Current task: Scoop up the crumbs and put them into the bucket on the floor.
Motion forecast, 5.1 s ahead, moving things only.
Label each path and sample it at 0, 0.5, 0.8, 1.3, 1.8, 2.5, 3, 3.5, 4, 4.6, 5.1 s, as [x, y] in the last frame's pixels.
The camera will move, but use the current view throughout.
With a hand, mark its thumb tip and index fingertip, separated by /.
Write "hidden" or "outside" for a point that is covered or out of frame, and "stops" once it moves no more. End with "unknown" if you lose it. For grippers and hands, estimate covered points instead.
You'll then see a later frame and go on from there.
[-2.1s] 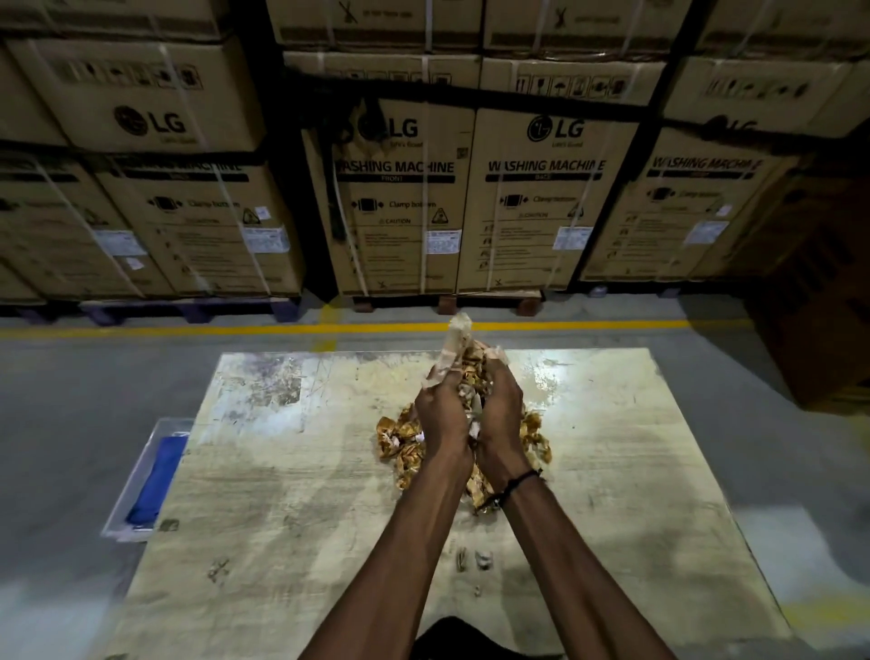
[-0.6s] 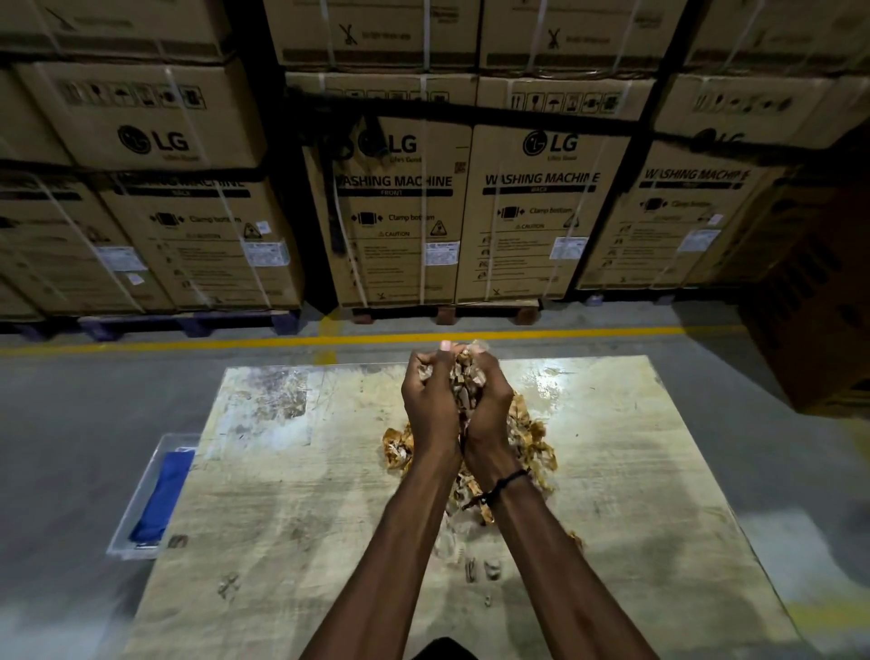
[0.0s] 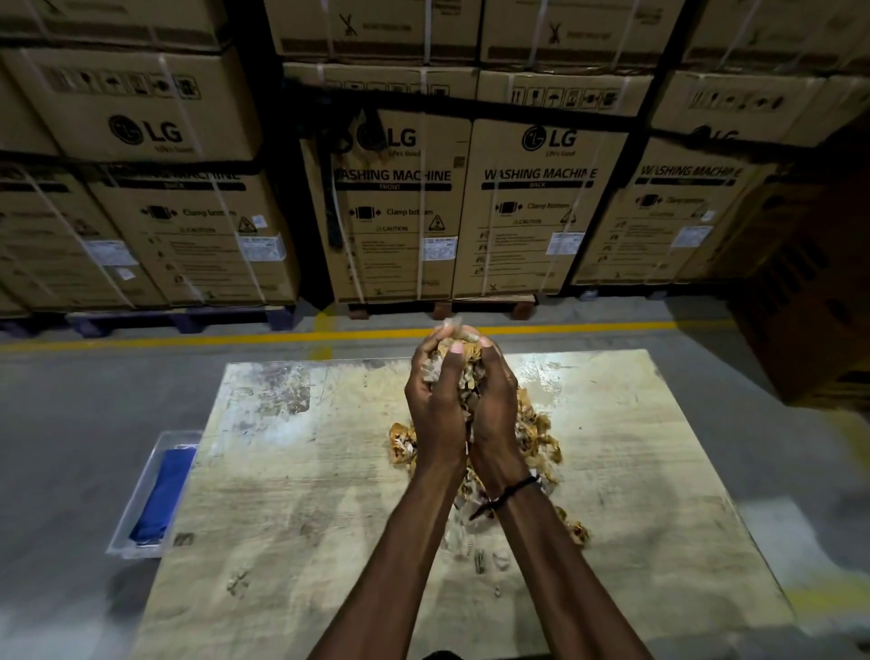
handful of crumpled brown tape scraps: [465, 367] [456, 372] [431, 368] [320, 494] outside outside outside outside outside stops
left hand: [455, 349]/[448, 332] [446, 354]/[444, 347] [428, 358]/[421, 346] [312, 518]/[297, 496] outside outside outside outside outside outside outside
right hand: [480, 349]/[462, 332] [472, 351]/[449, 342] [454, 348]/[429, 342] [333, 481]/[302, 491] outside outside outside outside outside outside outside

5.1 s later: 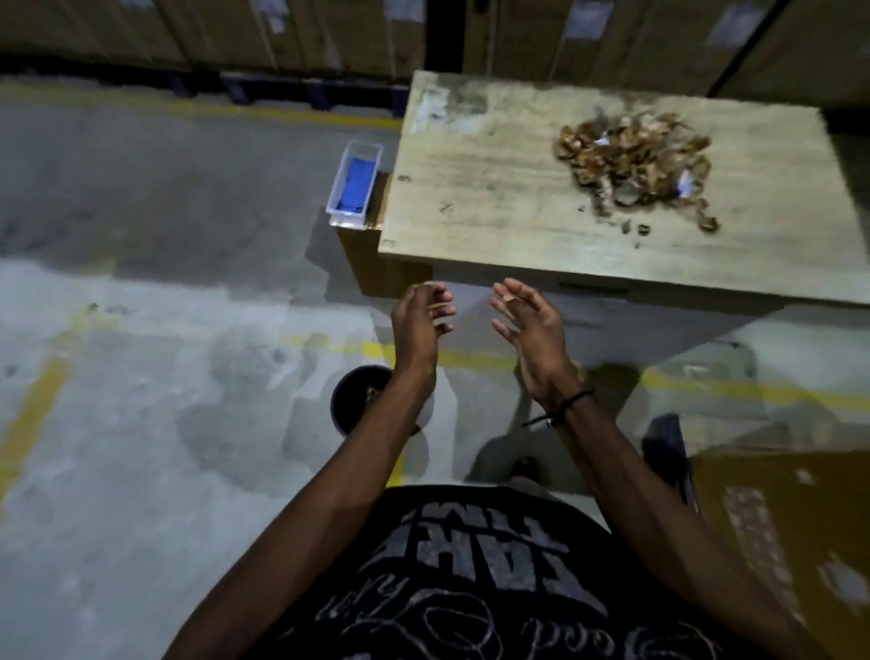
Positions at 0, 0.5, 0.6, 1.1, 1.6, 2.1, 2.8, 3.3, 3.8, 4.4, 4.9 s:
handful of brown tape and white paper scraps: hidden hidden hidden [663, 154] [638, 179] [650, 182] [642, 194] [641, 194] [648, 177] [714, 68] [761, 7]
left hand: [427, 290]/[445, 290] [607, 192]/[622, 190] [625, 177]/[640, 174] [628, 143]/[627, 149] [631, 187]/[618, 171] [645, 186]/[636, 164] [623, 200]/[612, 175] [647, 182]/[640, 173] [656, 163]/[652, 165] [719, 49]/[723, 46] outside
right hand: [506, 298]/[504, 285] [698, 214]/[698, 202] [711, 197]/[714, 184] [685, 164]/[691, 152] [651, 179]/[651, 168] [669, 180]/[672, 165] [678, 191]/[682, 188] [653, 190]/[654, 182] [661, 165]/[656, 162] [714, 56]/[707, 65] outside

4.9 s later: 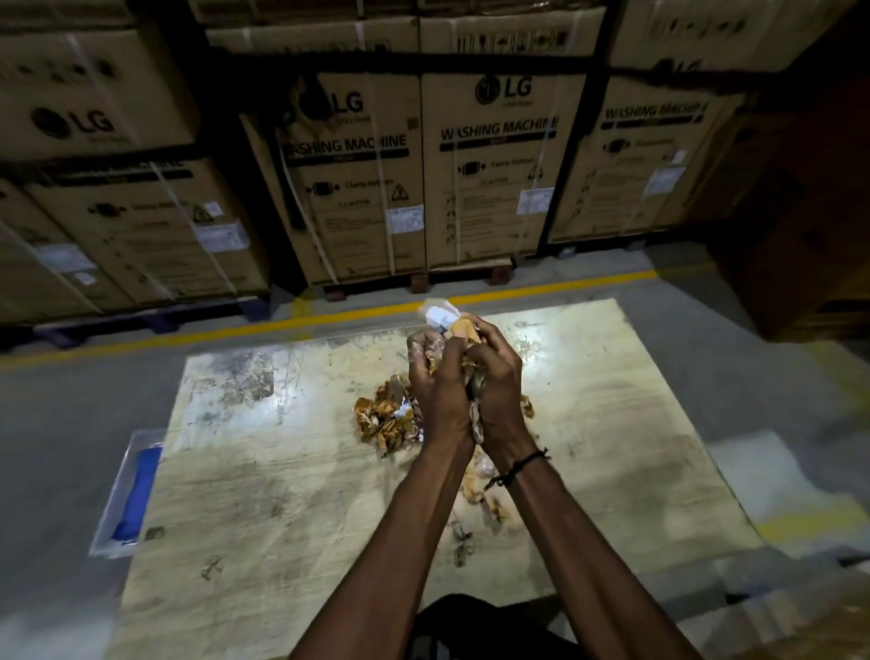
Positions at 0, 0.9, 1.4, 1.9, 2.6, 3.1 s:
handful of brown tape and white paper scraps: [462, 354] [448, 295] [433, 291] [414, 292] [361, 317] [363, 320]
left hand: [462, 341]/[448, 333] [438, 280]/[433, 267] [421, 259]/[420, 262] [406, 264]/[399, 271] [347, 270]/[359, 283] [353, 279]/[371, 283]
right hand: [466, 347]/[458, 322] [453, 262]/[448, 257] [436, 251]/[420, 264] [422, 256]/[415, 259] [360, 267]/[345, 274] [376, 289]/[361, 287]

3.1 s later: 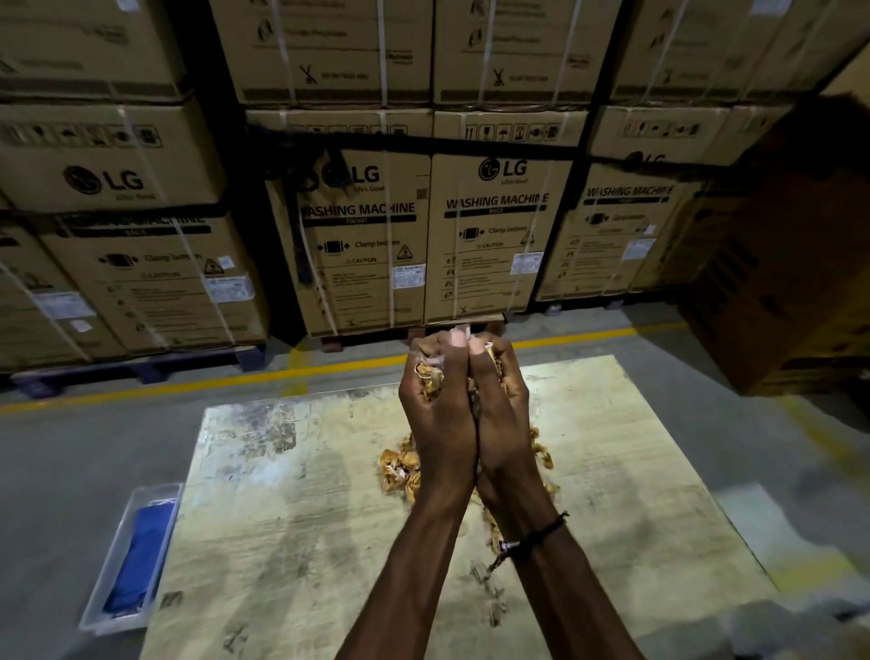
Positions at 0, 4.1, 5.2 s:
handful of brown tape and white paper scraps: [459, 376] outside outside
left hand: [455, 340]/[464, 343] outside outside

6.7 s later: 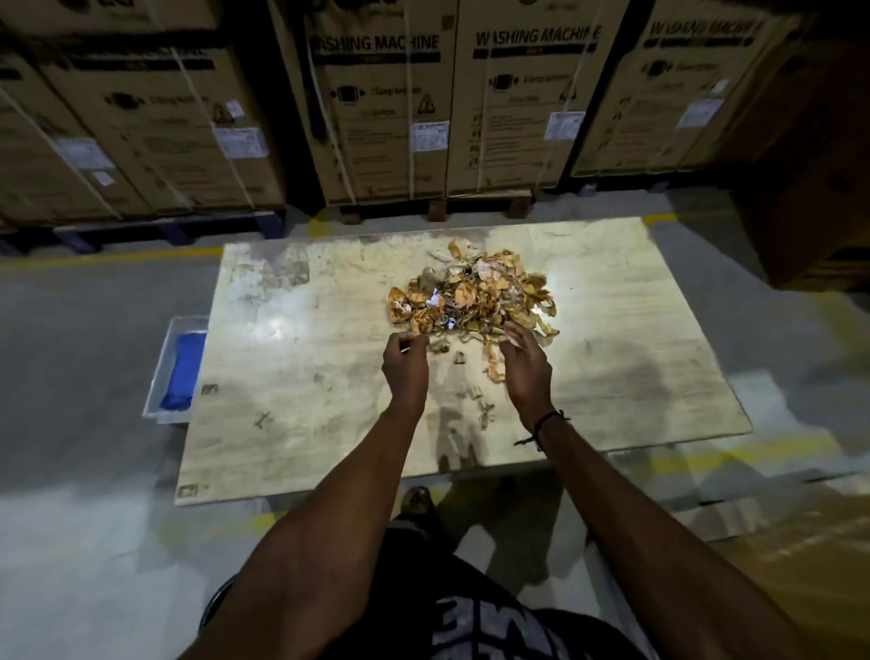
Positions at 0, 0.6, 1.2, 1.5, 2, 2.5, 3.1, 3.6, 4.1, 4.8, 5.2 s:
bunch of crumpled orange-brown tape scraps: [472, 293] [474, 300] [479, 309] [486, 314] [484, 316] [473, 300] [469, 281] [469, 243] [472, 227] [479, 224] [482, 222]
left hand: [423, 340]/[422, 342] [433, 291]/[411, 281] [468, 288]/[444, 279] [474, 273]/[452, 260] [492, 274]/[482, 270] [474, 254]/[471, 264] [470, 232]/[458, 254] [471, 201]/[452, 214] [467, 167]/[460, 191] [471, 168]/[453, 157] [472, 162]/[462, 145]
right hand: [501, 343]/[501, 327] [520, 283]/[532, 278] [509, 288]/[512, 279] [531, 278]/[531, 280] [504, 278]/[497, 276] [485, 253]/[480, 262] [477, 238]/[471, 228] [480, 194]/[472, 206] [477, 171]/[469, 183] [482, 171]/[473, 169] [485, 173]/[476, 168]

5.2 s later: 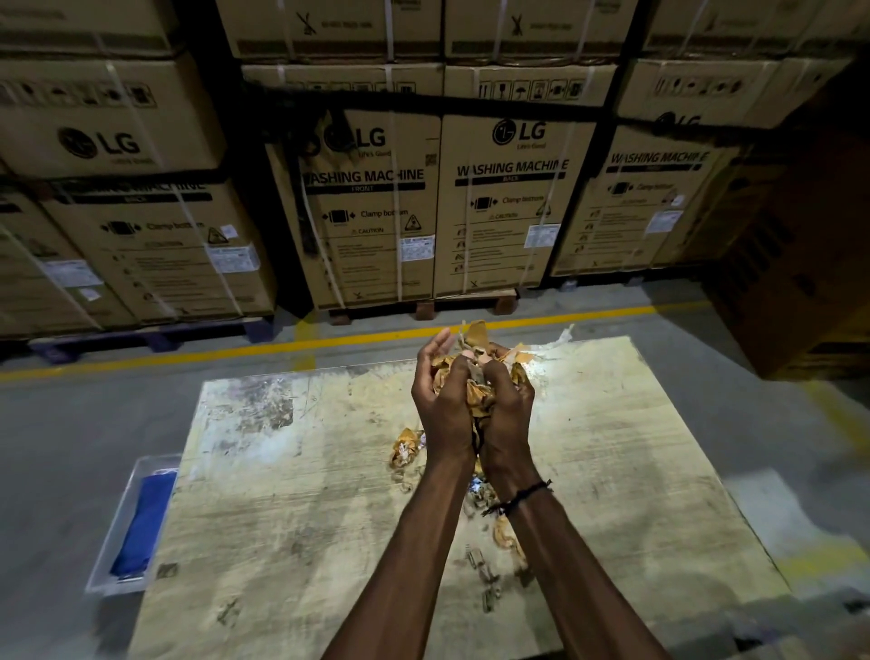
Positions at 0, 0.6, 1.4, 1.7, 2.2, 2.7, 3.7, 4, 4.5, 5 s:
bunch of crumpled orange-brown tape scraps: [476, 378] [469, 373] [471, 368] [465, 366] [485, 337] [384, 458] hidden outside outside outside
left hand: [466, 354]/[453, 331] [455, 355]/[466, 342] [454, 324]/[446, 359] [465, 315]/[456, 342] [471, 304]/[475, 323] [358, 441]/[363, 441] unknown
right hand: [480, 363]/[469, 354] [474, 357]/[464, 342] [513, 335]/[463, 332] [474, 326]/[453, 319] [499, 289]/[472, 289] [373, 426]/[358, 431] unknown

